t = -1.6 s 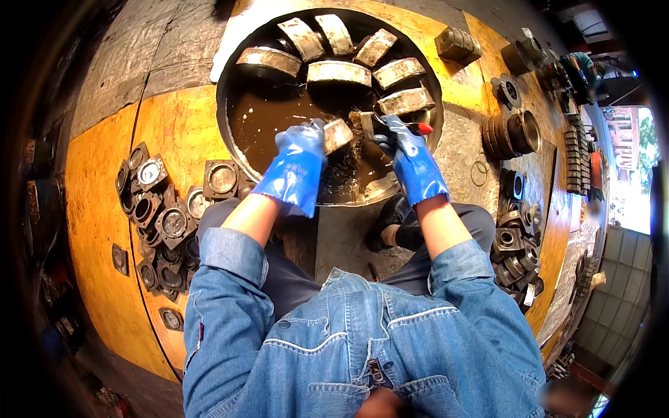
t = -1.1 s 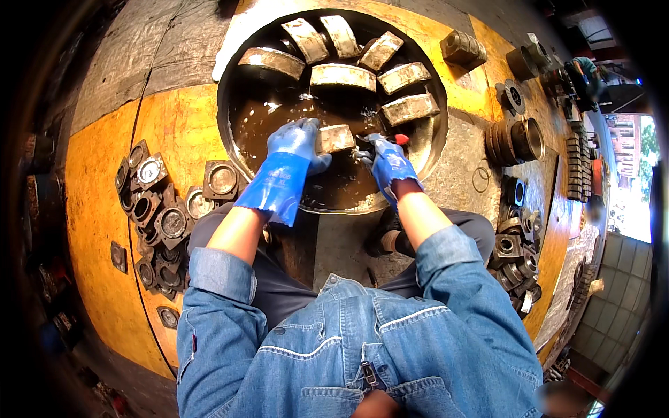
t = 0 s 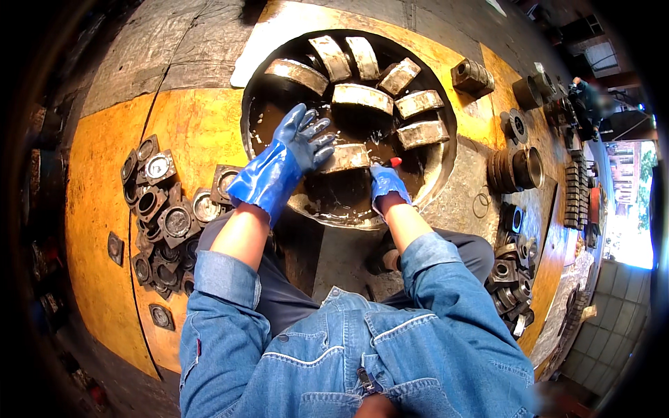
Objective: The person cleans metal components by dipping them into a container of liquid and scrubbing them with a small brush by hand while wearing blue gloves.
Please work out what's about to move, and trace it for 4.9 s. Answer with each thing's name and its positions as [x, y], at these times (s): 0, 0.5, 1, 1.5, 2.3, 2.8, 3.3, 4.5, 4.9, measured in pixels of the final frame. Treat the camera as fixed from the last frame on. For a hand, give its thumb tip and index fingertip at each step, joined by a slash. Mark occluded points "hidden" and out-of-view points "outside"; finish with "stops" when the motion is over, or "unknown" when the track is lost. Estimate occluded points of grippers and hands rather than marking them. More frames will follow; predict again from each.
curved metal block with a round bore: [343, 159] [343, 159] [343, 159] [343, 159] [330, 163] [339, 177] [345, 171] [360, 164] [344, 153]
small brush with red-tipped black handle: [387, 164] [368, 125] [357, 123] [371, 123] [369, 168] [380, 144] [380, 144] [389, 144] [394, 144]
left hand: [298, 104]/[314, 110] [293, 100]/[309, 105] [291, 101]/[321, 109] [343, 141]/[360, 160] [323, 164]/[336, 146] [356, 186]/[345, 183] [355, 180]/[340, 183] [364, 182]/[352, 169] [354, 175]/[358, 168]
right hand: [373, 163]/[376, 174] [374, 125]/[368, 127] [356, 118]/[355, 119] [374, 120]/[367, 122] [363, 164]/[356, 162] [389, 137]/[378, 135] [360, 151]/[356, 153] [364, 153]/[366, 162] [396, 153]/[384, 146]

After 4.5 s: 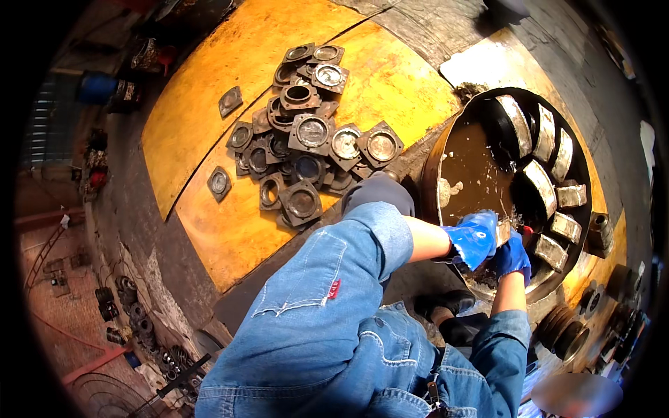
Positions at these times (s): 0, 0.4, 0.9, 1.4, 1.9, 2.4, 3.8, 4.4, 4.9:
curved metal block with a round bore: [503, 234] [504, 218] [487, 200] [488, 203] [485, 204] [479, 194] [481, 194] [481, 194] [484, 202]
small brush with red-tipped black handle: [522, 234] [532, 243] [511, 208] [504, 197] [506, 221] [463, 221] [493, 218] [476, 228] [486, 209]
left hand: [490, 248]/[489, 229] [491, 237]/[498, 235] [483, 198]/[481, 200] [484, 194]/[483, 196] [475, 181]/[481, 176] [470, 163]/[464, 161] [480, 174]/[476, 176] [473, 185]/[484, 173] [479, 182]/[487, 175]
right hand: [501, 224]/[495, 230] [528, 250]/[524, 237] [515, 221]/[514, 209] [504, 214]/[502, 208] [507, 217]/[504, 218] [463, 219]/[463, 215] [506, 213]/[497, 203] [472, 225]/[477, 203] [483, 208]/[480, 208]

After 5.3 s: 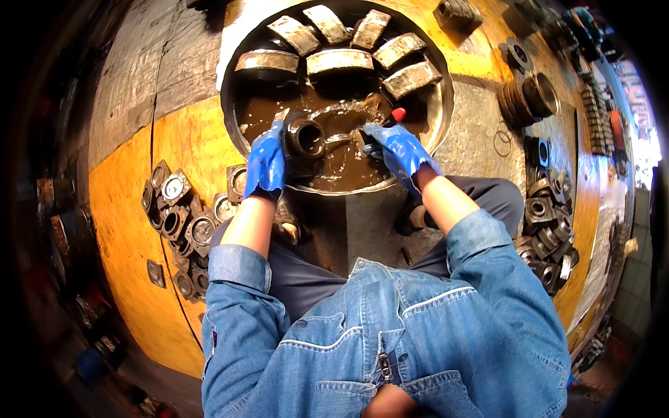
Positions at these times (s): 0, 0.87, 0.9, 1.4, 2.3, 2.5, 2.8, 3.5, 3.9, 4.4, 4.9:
curved metal block with a round bore: [303, 138] [298, 141] [301, 139] [302, 140] [301, 140] [301, 139] [300, 139] [307, 135] [312, 142] [334, 137] [346, 128]
small brush with red-tipped black handle: [376, 134] [326, 116] [337, 107] [355, 130] [353, 112] [358, 137] [345, 126] [322, 170] [373, 127] [367, 118] [392, 108]
left hand: [287, 127]/[289, 122] [278, 122]/[288, 128] [280, 121]/[290, 127] [287, 130]/[289, 118] [286, 123]/[293, 123] [284, 130]/[287, 118] [283, 126]/[286, 124] [281, 133]/[279, 119] [320, 112]/[304, 121] [351, 119]/[326, 117] [356, 146]/[334, 107]
right hand: [368, 122]/[362, 136] [322, 120]/[318, 117] [326, 112]/[320, 111] [347, 128]/[349, 143] [348, 116]/[352, 121] [344, 136]/[348, 144] [340, 121]/[340, 124] [323, 173]/[316, 167] [359, 124]/[359, 132] [357, 116]/[352, 117] [383, 107]/[379, 103]

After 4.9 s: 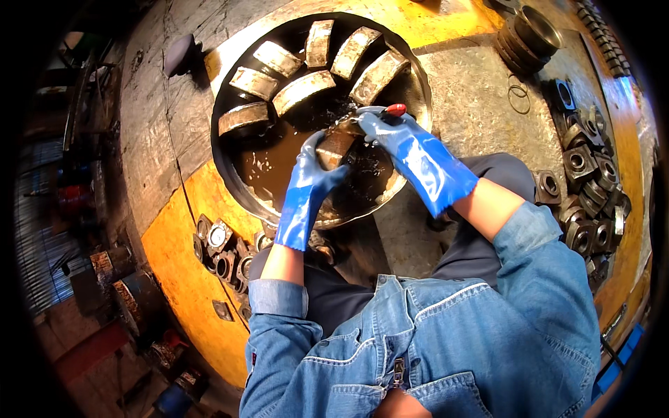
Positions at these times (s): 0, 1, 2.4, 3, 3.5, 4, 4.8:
curved metal block with a round bore: [334, 152] [329, 167] [312, 162] [312, 169] [315, 167] [316, 166] [309, 170]
small brush with red-tipped black handle: [368, 117] [354, 137] [356, 123] [339, 139] [338, 138] [345, 124] [328, 144]
left hand: [348, 167]/[318, 135] [332, 191]/[312, 160] [314, 194]/[289, 188] [325, 196]/[295, 189] [325, 191]/[302, 180] [321, 198]/[293, 191] [322, 192]/[299, 182]
right hand: [357, 122]/[355, 117] [342, 139]/[343, 144] [349, 127]/[350, 140] [329, 148]/[333, 148] [331, 143]/[331, 140] [335, 121]/[341, 130] [328, 155]/[336, 155]

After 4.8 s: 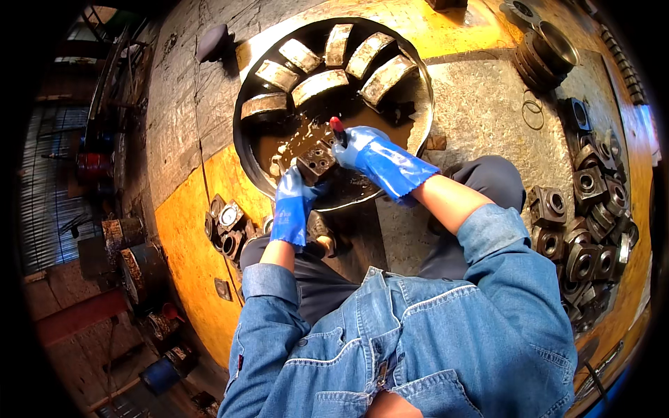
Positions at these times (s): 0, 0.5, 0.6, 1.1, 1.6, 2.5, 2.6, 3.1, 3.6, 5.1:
small brush with red-tipped black handle: [338, 136] [347, 112] [335, 114] [336, 125] [324, 143] [367, 126] [367, 118] [349, 125] [367, 115] [332, 111]
right hand: [335, 145]/[344, 147] [341, 111]/[349, 126] [327, 114]/[338, 127] [323, 141]/[329, 143] [310, 150]/[311, 145] [364, 128]/[372, 128] [359, 126]/[365, 128] [346, 125]/[346, 131] [356, 118]/[360, 123] [337, 119]/[332, 118]

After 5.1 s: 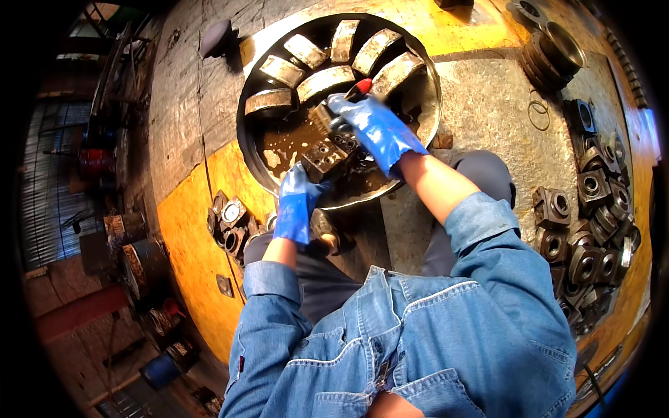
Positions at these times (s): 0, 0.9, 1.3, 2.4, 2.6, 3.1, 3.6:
curved metal block with a round bore: [328, 153] [331, 150] [330, 151] [335, 146] [336, 151] [341, 146] [345, 164]
small brush with red-tipped black handle: [339, 107] [383, 113] [363, 122] hidden hidden hidden hidden
left hand: [331, 182]/[305, 168] [332, 178]/[310, 164] [334, 182]/[311, 168] [336, 152]/[338, 150] [333, 155]/[329, 165] [333, 145]/[341, 150] [335, 151]/[328, 129]
right hand: [344, 114]/[339, 113] [375, 121]/[383, 126] [363, 120]/[370, 128] [356, 181]/[365, 176] [372, 181]/[351, 182] [367, 176]/[337, 175] [325, 150]/[327, 155]

